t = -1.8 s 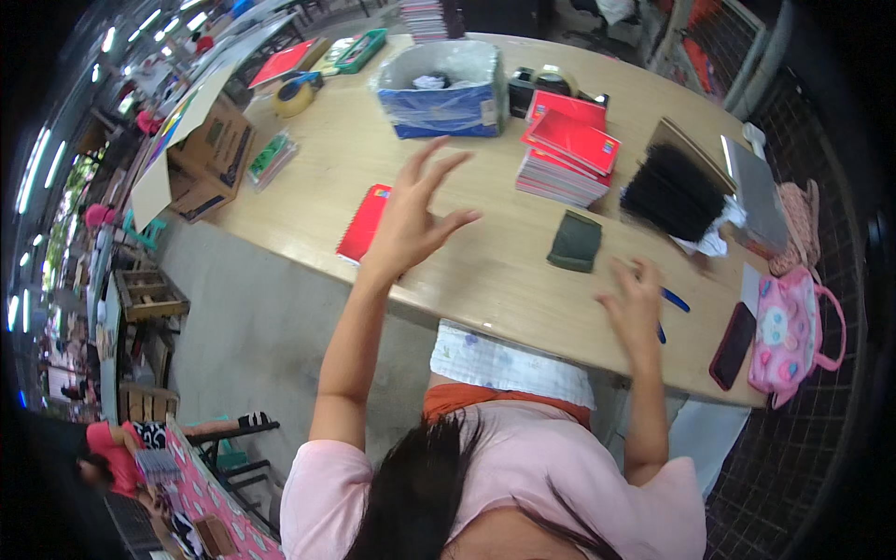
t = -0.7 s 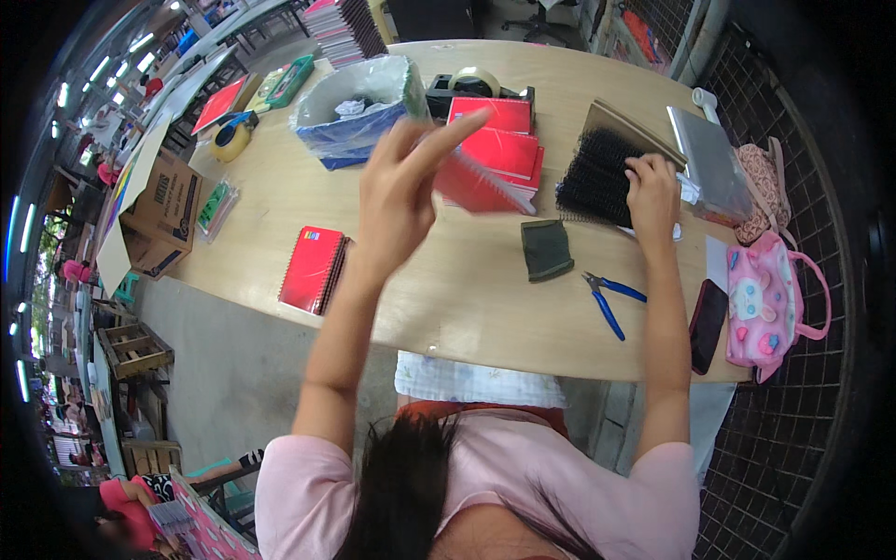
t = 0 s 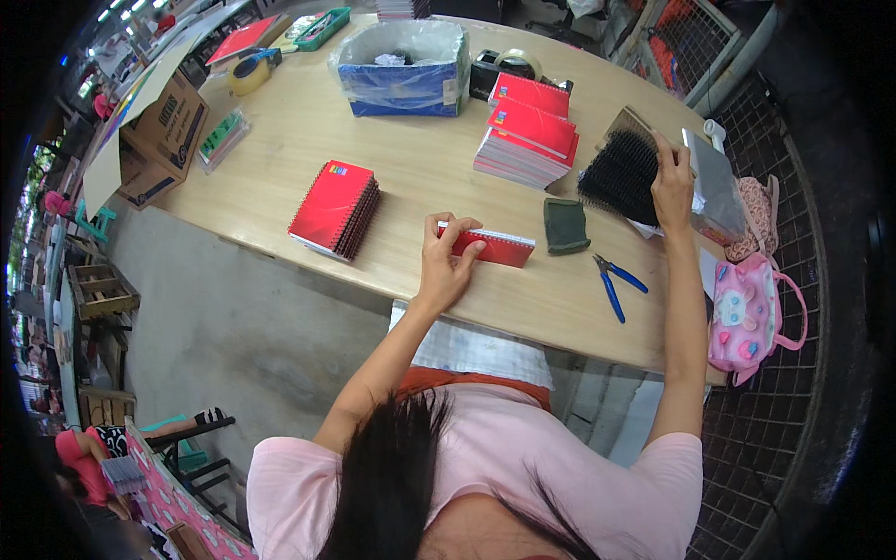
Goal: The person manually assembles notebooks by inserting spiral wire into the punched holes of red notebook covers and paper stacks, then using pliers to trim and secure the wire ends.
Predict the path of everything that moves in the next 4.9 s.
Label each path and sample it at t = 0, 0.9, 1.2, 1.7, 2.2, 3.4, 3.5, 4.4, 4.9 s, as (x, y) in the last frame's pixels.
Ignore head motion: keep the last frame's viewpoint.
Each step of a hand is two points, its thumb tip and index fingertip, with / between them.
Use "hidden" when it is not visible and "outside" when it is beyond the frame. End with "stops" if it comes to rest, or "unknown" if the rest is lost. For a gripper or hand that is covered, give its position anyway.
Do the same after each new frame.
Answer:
small red notebook: (490, 246) (493, 255) (494, 255) (494, 253) (490, 255) (503, 268) (501, 268) (501, 272) (493, 261)
black spiral wire: (626, 123) (556, 258) (551, 258) (539, 254) (548, 268) (544, 280) (537, 289) (512, 265) (502, 247)
dark green rubber pad: (566, 225) (566, 225) (566, 225) (566, 225) (559, 223) (539, 243) (521, 259) (502, 239) (518, 220)
left hand: (480, 242)/(477, 225) (489, 250)/(478, 236) (488, 250)/(478, 237) (490, 252)/(480, 237) (483, 254)/(474, 239) (503, 269)/(479, 241) (505, 269)/(481, 240) (473, 244)/(460, 217) (465, 241)/(448, 201)
right hand: (659, 158)/(657, 144) (552, 263)/(546, 254) (545, 261)/(543, 245) (530, 258)/(535, 250) (547, 248)/(545, 218) (533, 244)/(528, 241) (530, 252)/(523, 251) (508, 233)/(507, 232) (598, 282)/(617, 257)

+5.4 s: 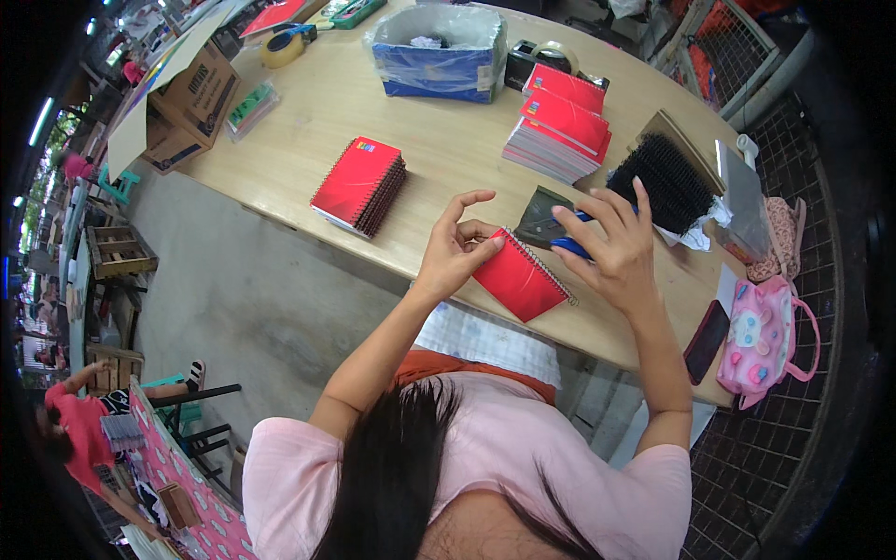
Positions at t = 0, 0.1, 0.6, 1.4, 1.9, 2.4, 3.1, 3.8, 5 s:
small red notebook: (519, 277) (517, 279) (519, 274) (513, 269) (504, 281) (501, 284) (503, 285) (466, 35) (510, 228)
black spiral wire: (538, 265) (536, 267) (537, 260) (529, 245) (527, 275) (525, 279) (529, 273) (468, 10) (487, 196)
blue-handled pliers: (567, 235) (554, 230) (549, 240) (572, 266) (563, 239) (552, 237) (555, 230) (636, 243) (561, 270)
left hand: (503, 241)/(490, 194) (499, 242)/(487, 194) (499, 239)/(479, 191) (517, 222)/(515, 191) (507, 237)/(520, 207) (503, 243)/(514, 215) (506, 234)/(506, 213) (437, 7)/outside (467, 214)/(481, 165)
right hand: (568, 246)/(568, 209) (556, 243)/(550, 211) (550, 252)/(549, 222) (532, 269)/(558, 244) (560, 243)/(561, 208) (559, 242)/(562, 218) (563, 235)/(556, 197) (618, 260)/(627, 236) (554, 246)/(569, 219)

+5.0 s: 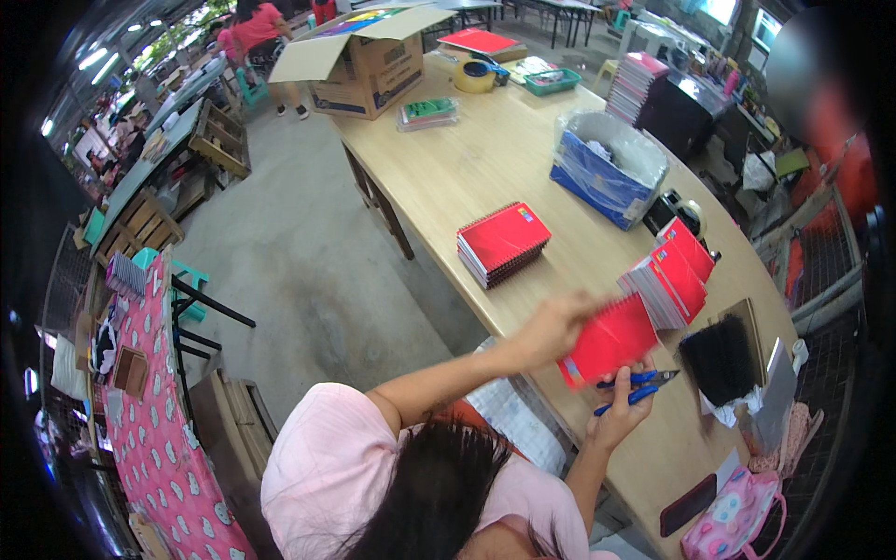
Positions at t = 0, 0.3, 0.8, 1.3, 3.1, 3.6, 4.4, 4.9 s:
small red notebook: (609, 340) (521, 208) (503, 234) stops
small red notebook: (680, 277) (680, 277) (680, 277) (680, 277) (590, 368) (590, 371) (588, 362) (596, 362)
black spiral wire: (605, 308) (507, 177) (509, 256) stops
black spiral wire: hidden hidden hidden hidden (717, 346) (637, 393) (630, 388) (632, 387)
blue-handled pliers: (638, 386) (667, 410) (661, 421) (669, 433) stops
left hand: (578, 313)/(610, 281) (493, 189)/(511, 167) (481, 214)/(492, 204) (633, 254)/(636, 233) (591, 364)/(588, 341) (595, 369)/(590, 343) (592, 362)/(586, 338) (600, 368)/(590, 344)
right hand: (625, 369)/(644, 352) (656, 398)/(670, 385) (648, 421)/(676, 410) (613, 370)/(633, 350) (712, 342)/(719, 333) (632, 396)/(634, 384) (620, 392)/(628, 381) (621, 386)/(630, 383)

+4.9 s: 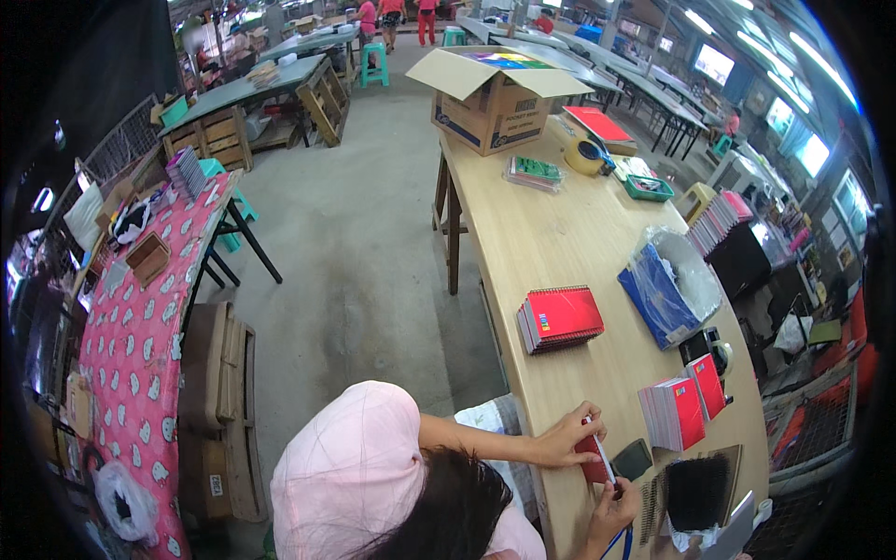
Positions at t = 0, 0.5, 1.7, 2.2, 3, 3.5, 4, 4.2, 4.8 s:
small red notebook: (594, 456) (597, 458) (597, 461) (593, 457) (580, 449) (578, 449) (579, 460) (578, 465) (574, 472)
black spiral wire: (616, 489) (616, 494) (616, 494) (615, 502) (601, 504) (586, 515) (595, 504) (592, 497) (584, 476)
dark green rubber pad: (631, 459) (631, 459) (631, 459) (631, 459) (631, 459) (613, 478) (626, 481) (624, 479) (610, 461)
left hand: (597, 461)/(598, 438) (603, 467)/(600, 436) (600, 469)/(600, 440) (596, 467)/(598, 437) (587, 460)/(593, 424) (584, 468)/(591, 432) (586, 473)/(598, 438) (585, 476)/(596, 441) (587, 440)/(599, 425)

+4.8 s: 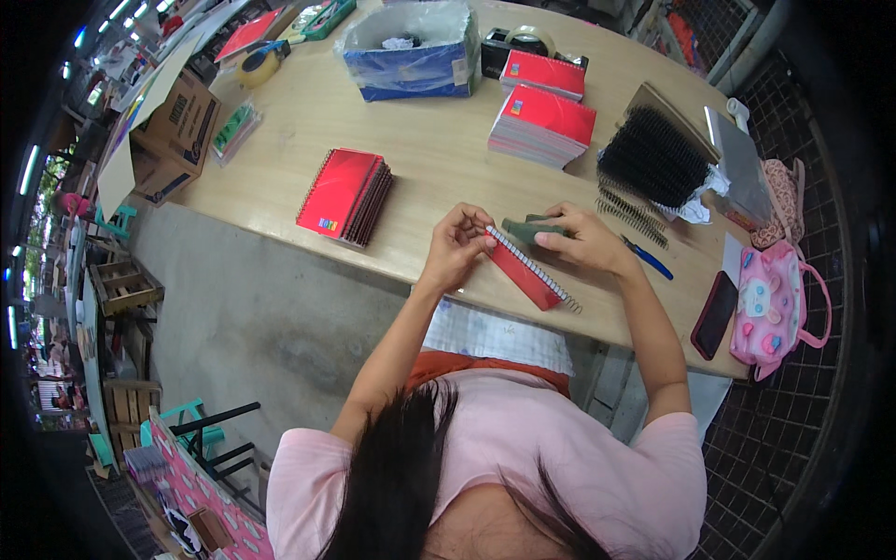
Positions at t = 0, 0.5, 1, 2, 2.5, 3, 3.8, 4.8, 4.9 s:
small red notebook: (525, 270) (524, 267) (526, 270) (518, 271) (509, 263) (512, 270) (490, 212) (508, 269) (494, 266)
black spiral wire: (533, 267) (537, 255) (538, 246) (537, 252) (525, 243) (529, 255) (479, 186) (527, 255) (516, 251)
blue-handled pliers: (641, 255) (641, 255) (641, 255) (632, 262) (620, 241) (534, 220) (625, 212) (556, 239) (569, 235)
left hand: (495, 241)/(486, 219) (499, 244)/(487, 199) (516, 244)/(517, 223) (499, 240)/(505, 228) (487, 232)/(490, 220) (493, 241)/(495, 228) (451, 217)/(437, 206) (481, 222)/(481, 202) (468, 217)/(475, 201)
right hand: (539, 240)/(536, 232) (538, 243)/(534, 214) (527, 262)/(531, 239) (619, 272)/(647, 244) (609, 254)/(623, 223) (545, 230)/(530, 198) (597, 216)/(601, 194) (537, 246)/(537, 233) (545, 240)/(554, 216)

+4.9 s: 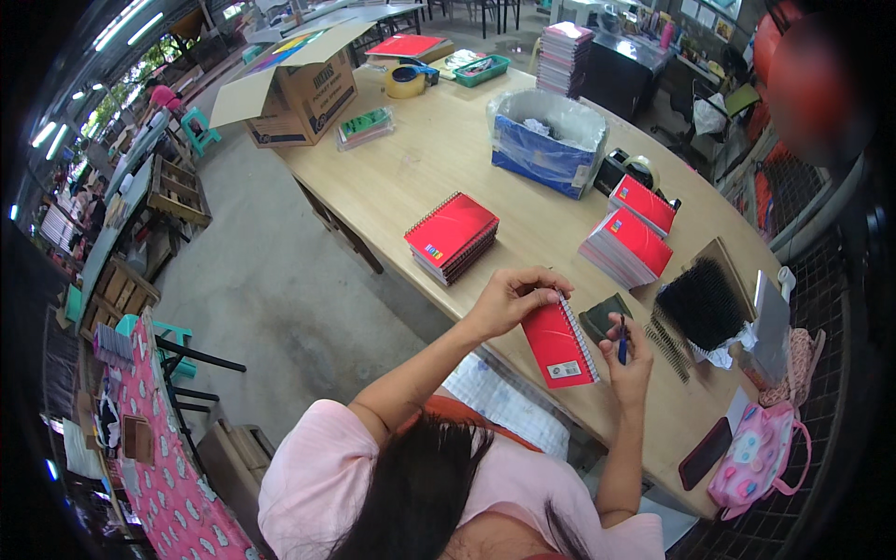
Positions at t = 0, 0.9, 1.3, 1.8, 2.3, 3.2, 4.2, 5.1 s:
small red notebook: (559, 343) (545, 347) (549, 343) (541, 343) (615, 143) (610, 310) (450, 225) (450, 229)
black spiral wire: (580, 337) (563, 345) (568, 339) (564, 340) hidden hidden hidden hidden
blue-handled pliers: (622, 340) (607, 303) (603, 310) (593, 309) (693, 350) (634, 342) (496, 207) (525, 226)
left hand: (555, 297)/(564, 287) (552, 310)/(570, 282) (555, 311)/(570, 281) (553, 304)/(564, 276) (592, 104)/(592, 103) (624, 303)/(629, 293) (442, 271)/(451, 257) (425, 213)/(411, 192)
right hand: (599, 339)/(612, 323) (595, 313)/(611, 281) (594, 326)/(607, 295) (586, 327)/(598, 295) (683, 349)/(692, 326) (684, 327)/(639, 292) (477, 226)/(490, 207) (501, 237)/(517, 222)

